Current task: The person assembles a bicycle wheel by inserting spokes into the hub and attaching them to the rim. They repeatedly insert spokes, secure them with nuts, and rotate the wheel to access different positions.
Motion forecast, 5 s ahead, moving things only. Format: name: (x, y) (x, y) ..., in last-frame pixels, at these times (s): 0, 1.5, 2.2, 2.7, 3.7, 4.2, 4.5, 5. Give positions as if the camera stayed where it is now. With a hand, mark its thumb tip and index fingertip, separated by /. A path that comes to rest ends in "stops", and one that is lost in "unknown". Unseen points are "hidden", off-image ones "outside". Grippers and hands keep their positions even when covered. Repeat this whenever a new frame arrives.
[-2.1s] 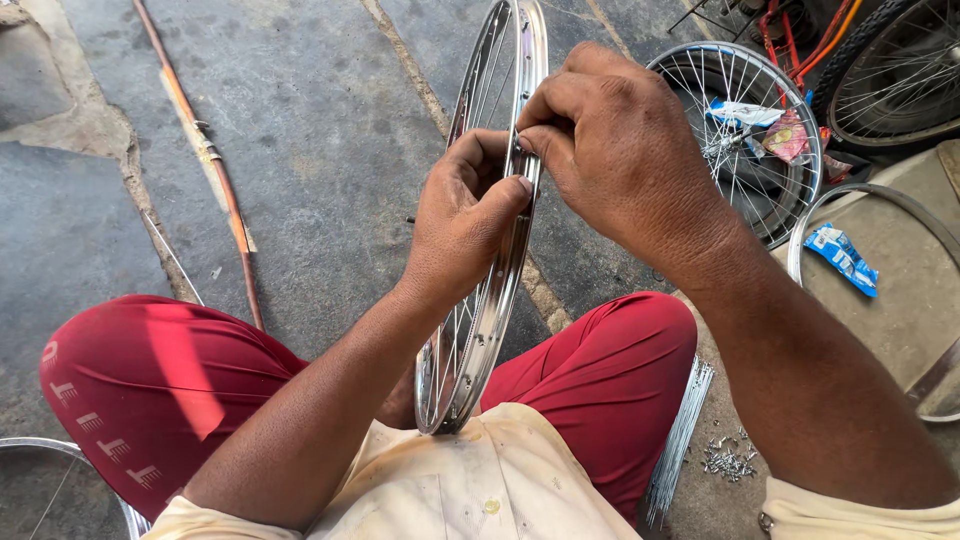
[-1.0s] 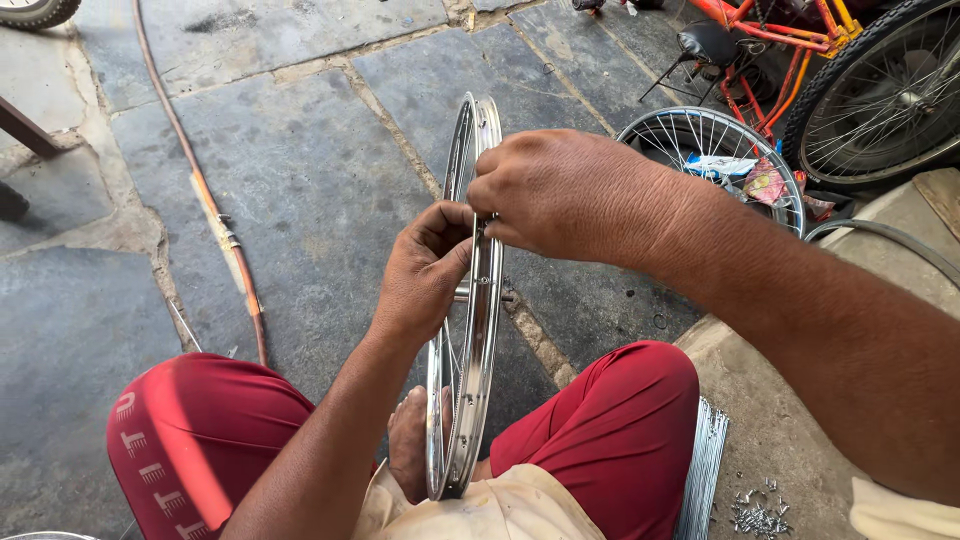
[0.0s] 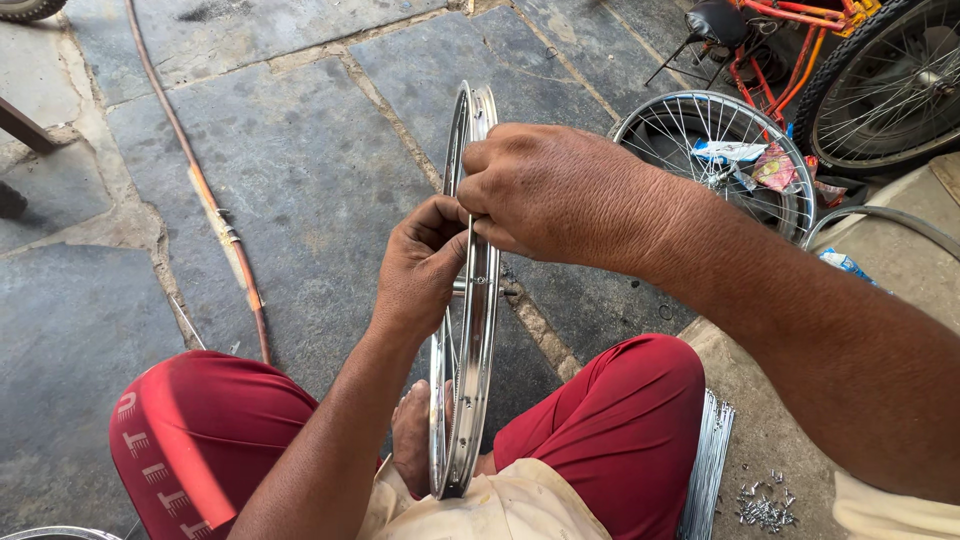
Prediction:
partly laced silver bicycle wheel: (465, 288) (466, 289) (457, 289) (452, 286) (441, 287) (417, 280) (436, 288) (400, 292)
thin steel spoke: hidden hidden hidden hidden hidden (755, 449) (714, 397) (633, 293)
left hand: (480, 229)/(476, 226) (471, 224)/(467, 219) (460, 224)/(459, 215) (445, 218)/(454, 209) (450, 310)/(435, 266) (378, 304)/(368, 263) (392, 292)/(393, 282) (296, 308)/(316, 343)
right hand: (479, 236)/(492, 213) (470, 236)/(487, 210) (715, 344)/(729, 347) (684, 452)/(720, 445) (704, 448)/(725, 464) (741, 437)/(764, 453) (779, 412)/(791, 412) (642, 298)/(655, 289)

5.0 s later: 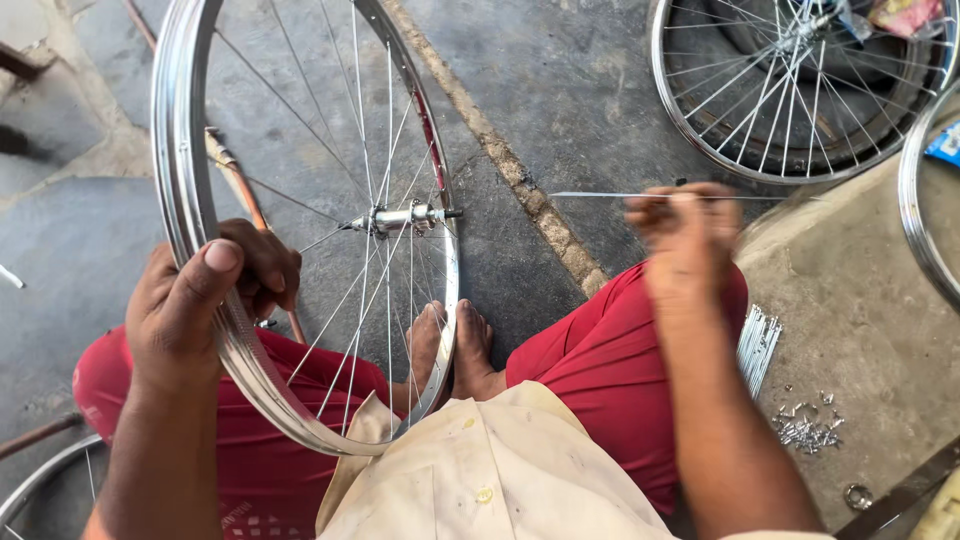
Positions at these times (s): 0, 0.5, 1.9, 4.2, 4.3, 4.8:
partly laced silver bicycle wheel: (353, 222) (335, 229) (356, 229) (428, 204) (419, 199) (454, 205)
thin steel spoke: (667, 197) (512, 199) (313, 154) hidden hidden hidden
left hand: (213, 255)/(262, 287) (214, 304)/(252, 327) (245, 130)/(266, 120) (349, 193)/(329, 148) (367, 190)/(336, 144) (470, 194)/(469, 164)
right hand: (679, 202)/(696, 191) (510, 199)/(516, 192) (422, 226)/(419, 203) (778, 403)/(784, 406) (794, 350)/(812, 348) (471, 155)/(479, 132)

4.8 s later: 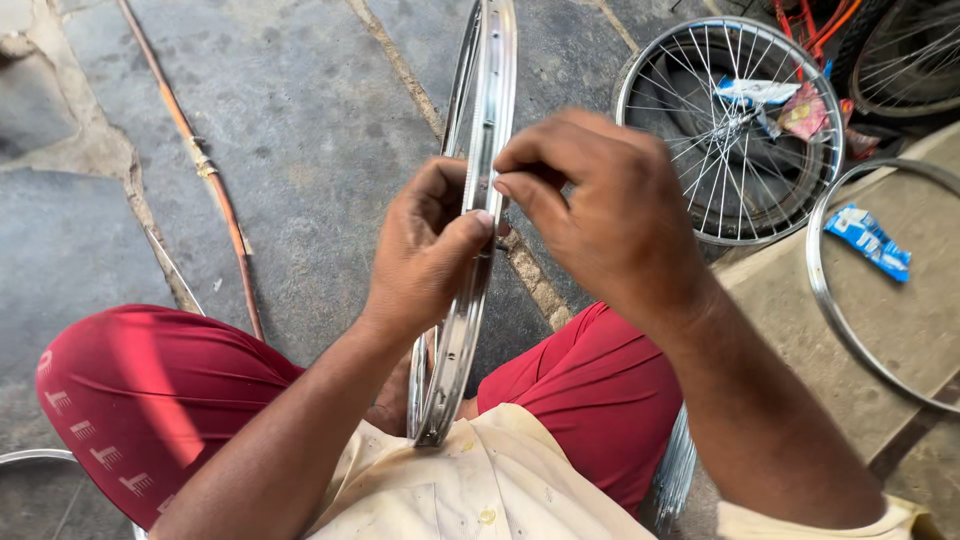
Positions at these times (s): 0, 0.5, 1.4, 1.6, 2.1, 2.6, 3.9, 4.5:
partly laced silver bicycle wheel: (465, 225) (456, 225) (450, 234) (443, 236) (443, 237) (441, 238) (429, 233) (423, 233)
small metal spoke nut: (494, 180) (472, 177) hidden hidden hidden hidden (433, 175) (422, 170)
left hand: (482, 217)/(481, 192) (484, 222)/(490, 193) (451, 199)/(476, 183) (453, 196)/(463, 166) (459, 191)/(459, 181) (451, 189)/(464, 177) (432, 178)/(437, 172) (417, 178)/(422, 167)
right hand: (495, 181)/(504, 162) (479, 177)/(492, 161) (461, 189)/(479, 176) (457, 206)/(455, 160) (451, 208)/(438, 155) (452, 192)/(440, 157) (601, 194)/(608, 178) (681, 387)/(688, 376)

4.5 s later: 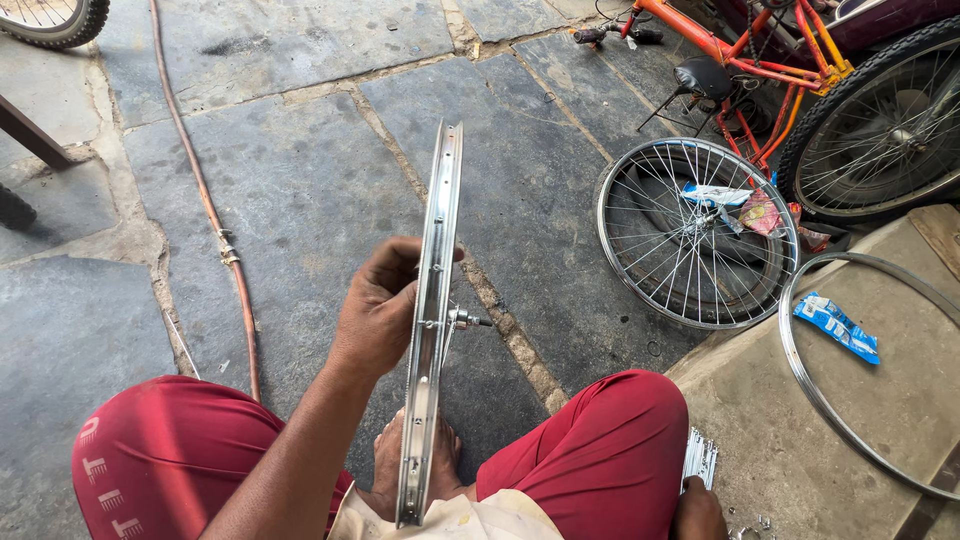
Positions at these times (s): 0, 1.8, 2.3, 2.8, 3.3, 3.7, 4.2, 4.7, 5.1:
partly laced silver bicycle wheel: (434, 320) (423, 316) (382, 314) (370, 314) (360, 323) (363, 325) (374, 321) (369, 325) (382, 321)
thin steel spoke: hidden hidden (505, 314) (486, 321) (426, 321) (339, 326) (336, 248) (362, 262) hidden
left hand: (432, 273)/(436, 264) (326, 322)/(331, 305) (279, 320)/(293, 314) (265, 327)/(281, 320) (289, 307)/(309, 313) (296, 312)/(300, 311) (297, 215)/(355, 200) (328, 206)/(365, 228) (322, 384)/(354, 370)
right hand: (681, 477)/(688, 465) (781, 429)/(788, 426) (526, 310)/(529, 306) (510, 319)/(513, 316) (467, 319)/(453, 319) (441, 324)/(429, 317) (403, 308)/(406, 296) (408, 292)/(407, 304) (396, 303)/(397, 286)

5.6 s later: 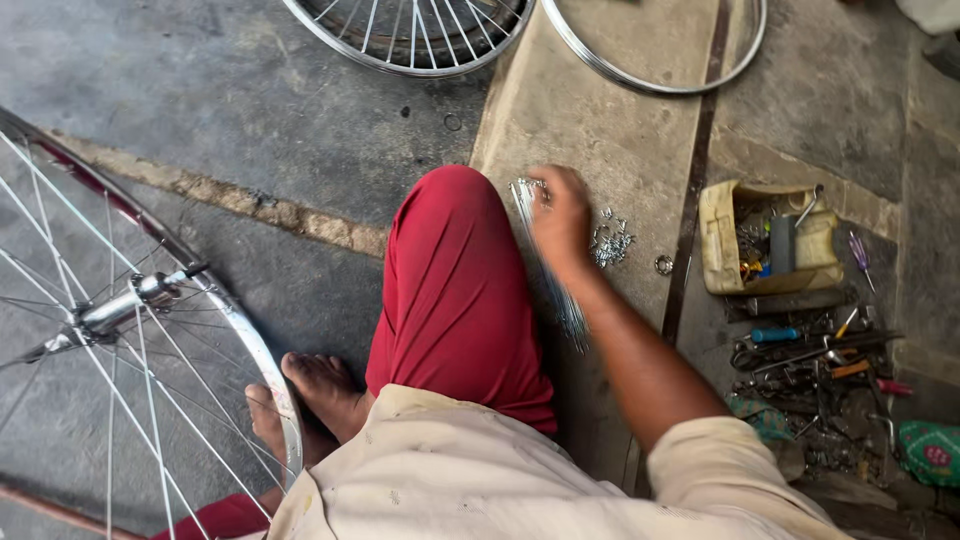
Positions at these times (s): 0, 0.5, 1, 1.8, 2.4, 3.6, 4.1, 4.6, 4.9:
right hand: (527, 196)/(528, 183) (577, 268)/(573, 258) (549, 175)/(551, 168) outside outside outside outside outside outside

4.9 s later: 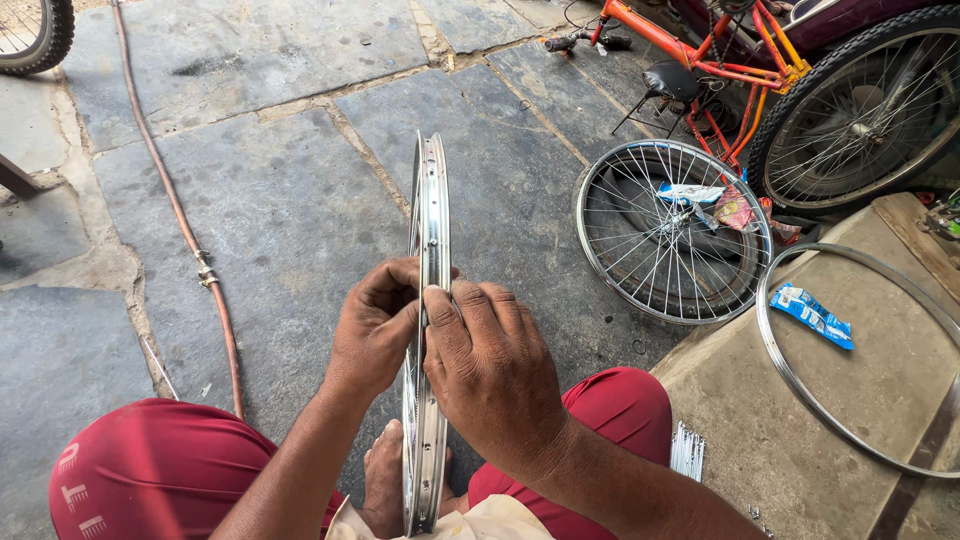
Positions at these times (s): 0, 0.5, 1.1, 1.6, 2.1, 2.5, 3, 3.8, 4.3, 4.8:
partly laced silver bicycle wheel: (427, 328) (428, 330) (425, 330) (414, 309) (409, 322) (411, 328) (423, 321) (389, 327) (375, 321) (363, 319)
left hand: (432, 297)/(433, 284) (429, 301)/(440, 288) (424, 304)/(437, 298) (416, 297)/(437, 269) (395, 289)/(406, 275) (402, 284)/(422, 281) (427, 399)/(410, 337) (381, 374)/(360, 321) (282, 373)/(312, 315) (262, 367)/(284, 316)
right hand: (429, 339)/(434, 287) (442, 328)/(449, 283) (455, 317)/(458, 330) (460, 305)/(457, 325) (454, 326)/(458, 349) (459, 330)/(459, 352) (465, 325)/(464, 346) (434, 333)/(449, 352) (487, 338)/(497, 332) (681, 493)/(704, 500)

